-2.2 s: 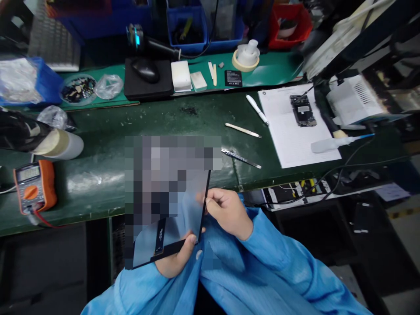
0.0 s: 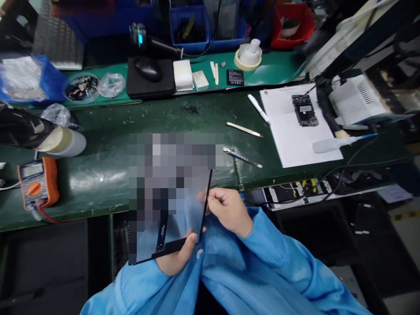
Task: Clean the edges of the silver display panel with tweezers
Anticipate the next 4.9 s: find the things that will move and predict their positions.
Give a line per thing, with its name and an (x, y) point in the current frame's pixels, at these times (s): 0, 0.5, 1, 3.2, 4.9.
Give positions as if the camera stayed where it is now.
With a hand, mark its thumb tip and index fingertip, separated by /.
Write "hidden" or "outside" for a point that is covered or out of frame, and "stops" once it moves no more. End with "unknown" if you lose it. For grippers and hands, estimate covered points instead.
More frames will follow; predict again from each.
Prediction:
silver display panel with black flex cable: (174, 200) (174, 201) (174, 202) (177, 208) (179, 208)
left hand: (186, 236)/(196, 231) (187, 236)/(196, 230) (187, 236)/(196, 229) (163, 213)/(166, 209) unknown

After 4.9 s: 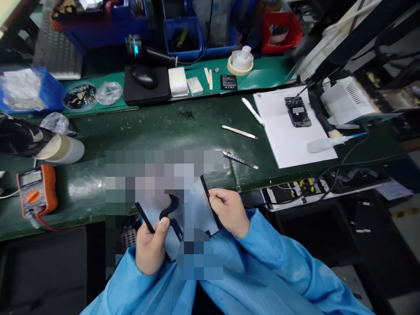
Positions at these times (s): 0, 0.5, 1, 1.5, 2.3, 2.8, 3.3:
silver display panel with black flex cable: (177, 211) (178, 210) (179, 216) (168, 219) stops
metal tweezers: (238, 159) (238, 159) (238, 159) (231, 162) (209, 198) (209, 200) (212, 202)
right hand: (210, 199)/(208, 208) (210, 197)/(208, 207) (209, 195)/(202, 197) (232, 162)/(232, 161) (215, 198)/(205, 195) (219, 198)/(204, 199) (218, 203)/(206, 200)

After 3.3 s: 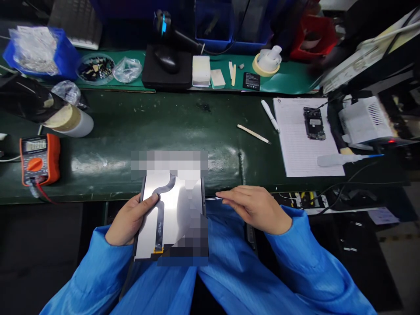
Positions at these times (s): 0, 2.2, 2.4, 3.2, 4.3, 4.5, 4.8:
metal tweezers: (223, 198) (223, 201) (223, 201) (227, 206) (223, 203) stops

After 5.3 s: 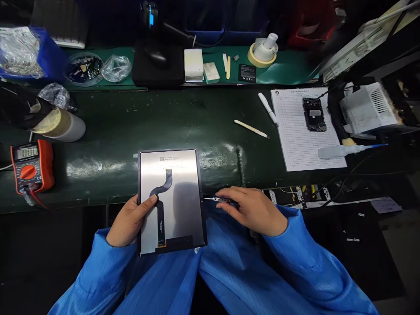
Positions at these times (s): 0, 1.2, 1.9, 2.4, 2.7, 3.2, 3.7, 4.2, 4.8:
silver display panel with black flex cable: (171, 202) (153, 133) (151, 128) stops
metal tweezers: (222, 200) (195, 134) (194, 129) (195, 132) stops
left hand: (161, 195)/(161, 191) (141, 131)/(141, 130) (141, 122)/(139, 124) stops
right hand: (218, 202)/(215, 196) (194, 135)/(191, 135) (195, 129)/(190, 128) (194, 132)/(190, 130) (194, 132)/(191, 131) (194, 134)/(191, 130) stops

